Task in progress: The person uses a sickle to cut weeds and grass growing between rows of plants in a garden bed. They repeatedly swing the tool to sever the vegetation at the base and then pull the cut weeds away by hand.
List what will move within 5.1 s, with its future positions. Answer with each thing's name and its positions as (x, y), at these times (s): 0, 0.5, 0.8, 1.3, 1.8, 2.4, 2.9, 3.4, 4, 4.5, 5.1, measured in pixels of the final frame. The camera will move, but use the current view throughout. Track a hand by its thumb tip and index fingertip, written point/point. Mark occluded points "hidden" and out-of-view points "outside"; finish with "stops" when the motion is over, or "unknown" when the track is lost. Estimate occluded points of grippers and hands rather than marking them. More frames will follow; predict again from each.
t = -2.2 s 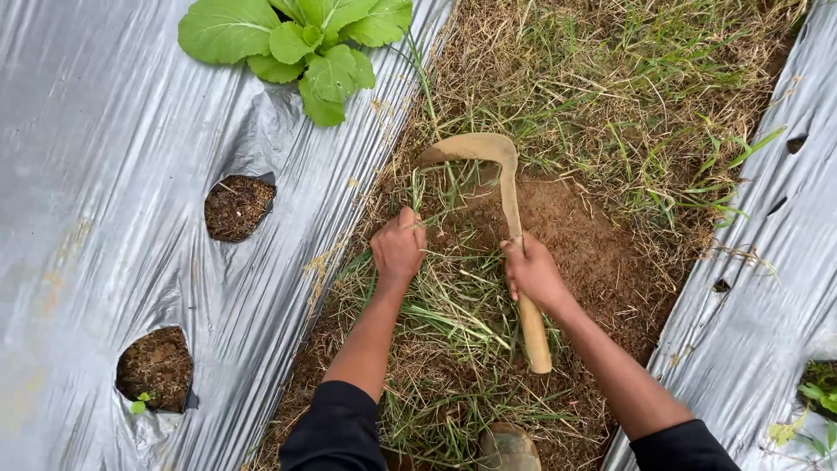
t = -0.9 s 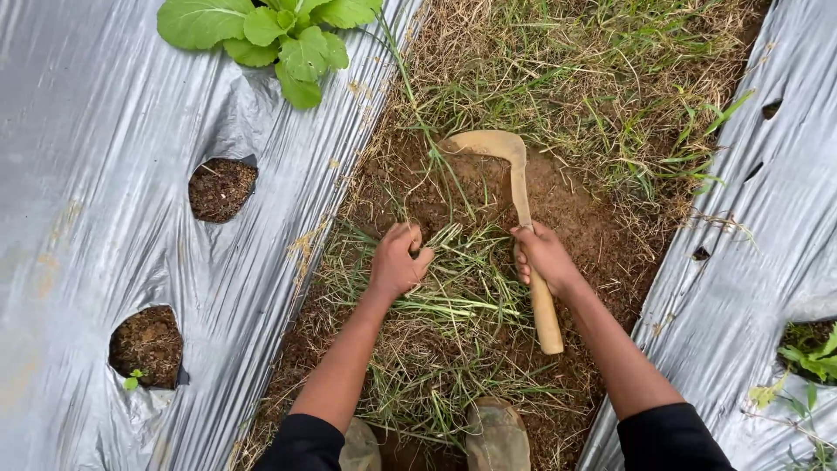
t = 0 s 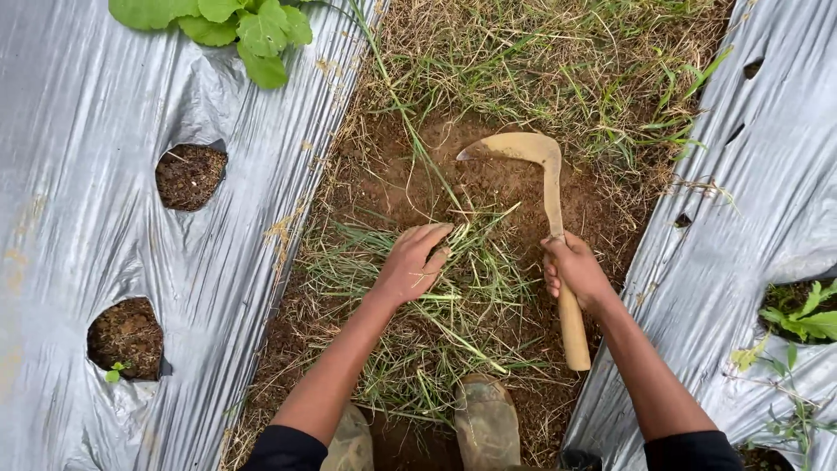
curved sickle with wooden handle: (556, 222) (553, 264) (594, 232) (592, 209) (586, 218) (572, 205) (565, 194) (561, 201) (547, 235) (564, 192) (556, 196)
left hand: (444, 249)/(451, 229) (461, 223)/(454, 201) (486, 248)/(486, 236) (495, 213)/(489, 191) (497, 193)/(503, 167) (477, 190)/(489, 153) (480, 190)/(484, 153) (477, 189)/(485, 152) (473, 191)/(482, 152) (473, 185)/(484, 149) (517, 166)/(521, 123)
right hand: (547, 243)/(541, 247) (555, 294)/(547, 292) (574, 250)/(570, 250) (570, 225)/(564, 233) (563, 233)/(554, 238) (553, 215)/(543, 220) (549, 203)/(539, 207) (545, 214)/(534, 219) (531, 247)/(522, 257) (547, 202)/(538, 208) (541, 204)/(532, 211)

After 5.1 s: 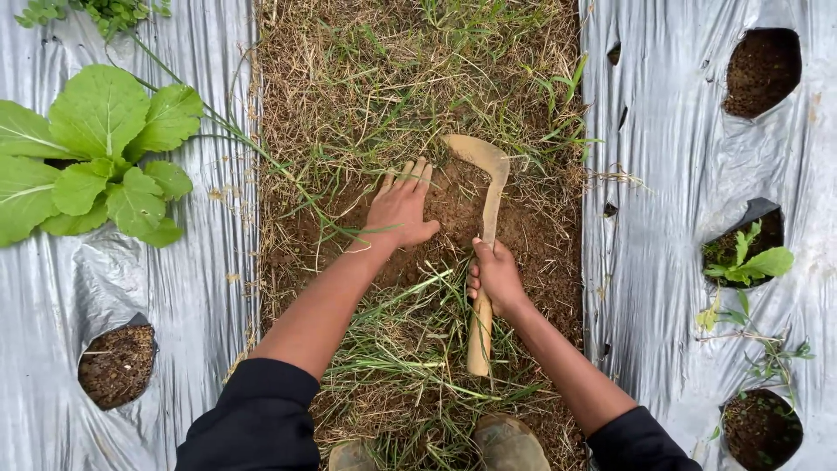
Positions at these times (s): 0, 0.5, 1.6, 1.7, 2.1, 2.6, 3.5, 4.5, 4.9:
curved sickle with wooden handle: (489, 228) (485, 258) (487, 236) (480, 223) (478, 224) (471, 221) (463, 238) (465, 259) (483, 287)
small clump of grassy weeds: (378, 161) (378, 161) (371, 162) (368, 161) (367, 181) (372, 186) (369, 184) (383, 207) (411, 256)
left hand: (441, 221)/(430, 175) (427, 250)/(424, 200) (385, 198)/(379, 164) (372, 191)/(370, 174) (363, 206)/(362, 198) (374, 204)/(371, 209) (370, 198)/(367, 210) (385, 227)/(381, 243) (394, 256)/(386, 245)
right hand: (478, 240)/(473, 248) (477, 276)/(472, 281) (476, 250)/(471, 258) (470, 240)/(464, 249) (468, 238)/(463, 246) (461, 236)/(457, 241) (455, 256)/(452, 258) (458, 274)/(454, 281) (482, 312)/(478, 316)

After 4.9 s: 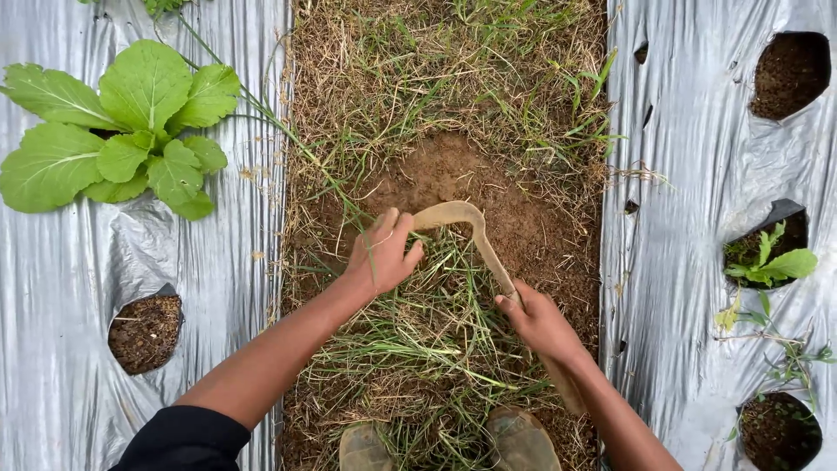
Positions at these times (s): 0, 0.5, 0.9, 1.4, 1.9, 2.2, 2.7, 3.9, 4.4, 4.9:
curved sickle with wooden handle: (504, 279) (532, 265) (632, 273) (607, 214) (566, 283) (579, 275) (551, 272) (510, 283) (558, 281) (554, 259)
small clump of grassy weeds: (434, 243) (455, 268) (478, 274) hidden hidden hidden hidden hidden hidden hidden
left hand: (418, 243)/(410, 232) (444, 286)/(457, 250) (465, 295)/(471, 257) (513, 284)/(539, 251) (491, 207)/(496, 208) (482, 208)/(496, 202) (471, 224)/(470, 219) (465, 202)/(466, 166) (463, 226)/(475, 196) (463, 211)/(466, 183)
right hand: (502, 303)/(498, 307) (523, 280)/(519, 287) (618, 292)/(627, 309) (583, 236)/(575, 241) (545, 298)/(541, 301) (545, 286)/(541, 289) (531, 285)/(527, 290) (500, 299)/(496, 302) (537, 296)/(530, 300) (529, 276)/(522, 279)

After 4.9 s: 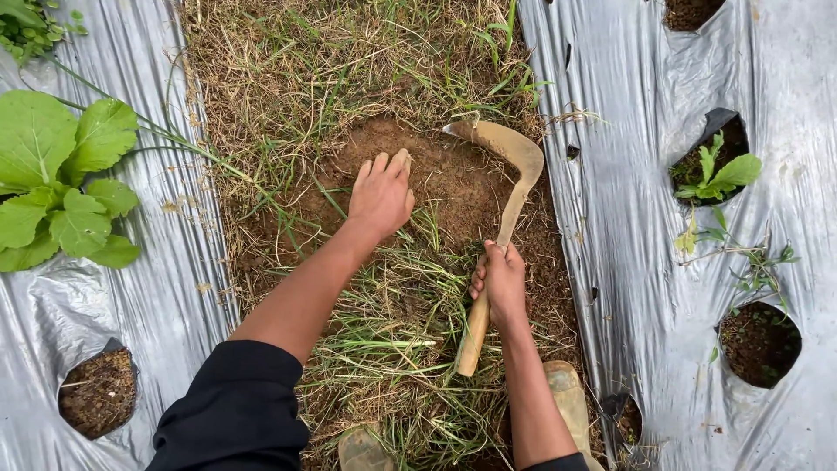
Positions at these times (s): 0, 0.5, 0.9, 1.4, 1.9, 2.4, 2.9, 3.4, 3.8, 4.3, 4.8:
curved sickle with wooden handle: (509, 221) (484, 237) (503, 256) (530, 245) (523, 244) (516, 230) (511, 227) (511, 242) (507, 265) (514, 272) (513, 270)
left hand: (410, 194)/(408, 164) (404, 191)/(409, 172) (423, 215)/(422, 194) (451, 227)/(445, 200) (441, 224)/(432, 179) (431, 230)/(428, 190) (429, 231)/(428, 192) (431, 210)/(426, 176) (449, 176)/(459, 152) (475, 139)/(473, 135) (471, 146)/(466, 149)
right hand: (488, 244)/(483, 248) (474, 255)/(472, 262) (490, 274)/(484, 282) (505, 260)/(499, 260) (502, 260)/(495, 263) (496, 243)/(489, 247) (494, 240)/(487, 246) (492, 258)/(488, 263) (486, 281)/(479, 287) stops

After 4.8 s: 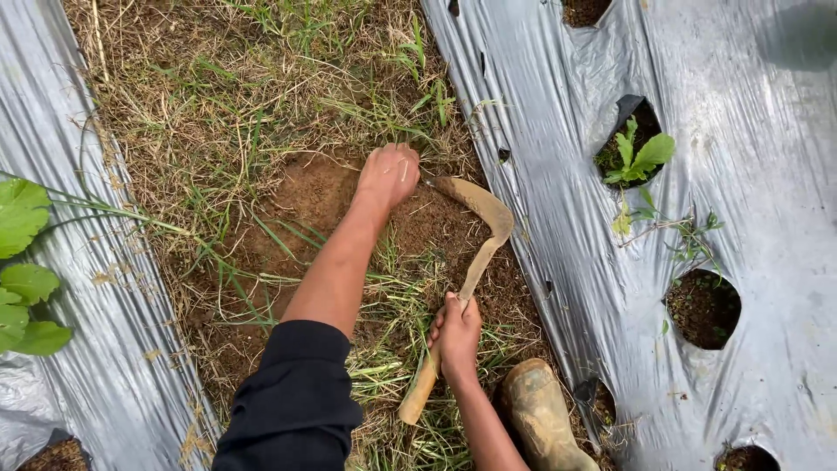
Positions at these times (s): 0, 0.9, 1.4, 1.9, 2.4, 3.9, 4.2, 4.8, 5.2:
curved sickle with wooden handle: (472, 279) (462, 242) (456, 236) (445, 226) (432, 255) (429, 216) (425, 216) (417, 214) (415, 234)
left hand: (412, 163)/(409, 166) (344, 251)/(339, 223) (351, 262)/(350, 227) (371, 235)/(366, 192) (346, 201)/(319, 171) (370, 239)/(347, 193) (368, 239)/(345, 190) (386, 183)/(353, 132) (374, 213)/(352, 155)
right hand: (451, 297)/(447, 299) (446, 258)/(441, 265) (442, 254)/(436, 262) (434, 241)/(428, 249) (425, 276)/(423, 278) (417, 237)/(414, 240) (413, 235)/(411, 242) (405, 231)/(402, 238) (403, 251)/(399, 257)

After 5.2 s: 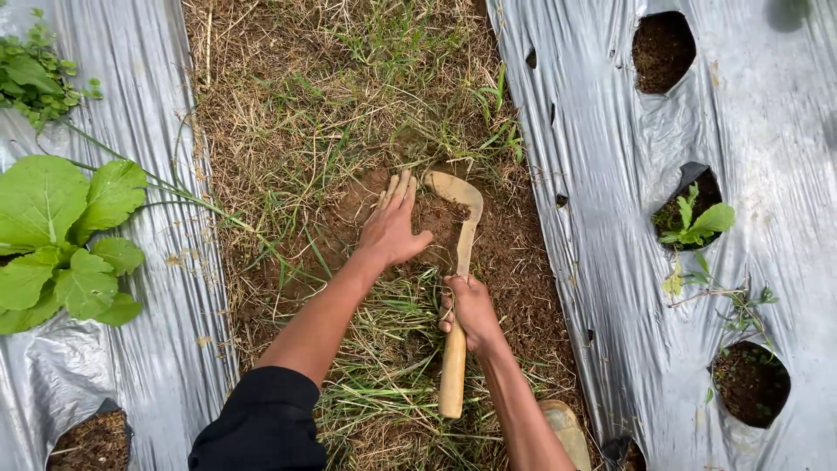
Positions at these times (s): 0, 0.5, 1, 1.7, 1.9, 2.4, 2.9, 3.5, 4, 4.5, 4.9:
curved sickle with wooden handle: (463, 262) (448, 290) (500, 268) (486, 256) (484, 239) (470, 246) (460, 293) (464, 241) (456, 225) (456, 222) (446, 221)
left hand: (426, 236)/(413, 179) (394, 248)/(375, 201) (417, 284)/(408, 238) (406, 279)/(399, 229) (404, 280)/(400, 228) (402, 282)/(399, 229) (403, 271)/(382, 221) (356, 231)/(339, 186) (345, 230)/(316, 225) (350, 238)/(317, 226) (355, 266)/(325, 238)
right hand: (448, 277)/(444, 282) (439, 310)/(436, 317) (484, 288)/(480, 294) (475, 274)/(470, 280) (473, 254)/(468, 259) (462, 263)/(456, 267) (461, 318)/(454, 312) (456, 257)/(451, 263) (442, 244)/(443, 242) (448, 242)/(448, 240) (437, 242)/(436, 241)

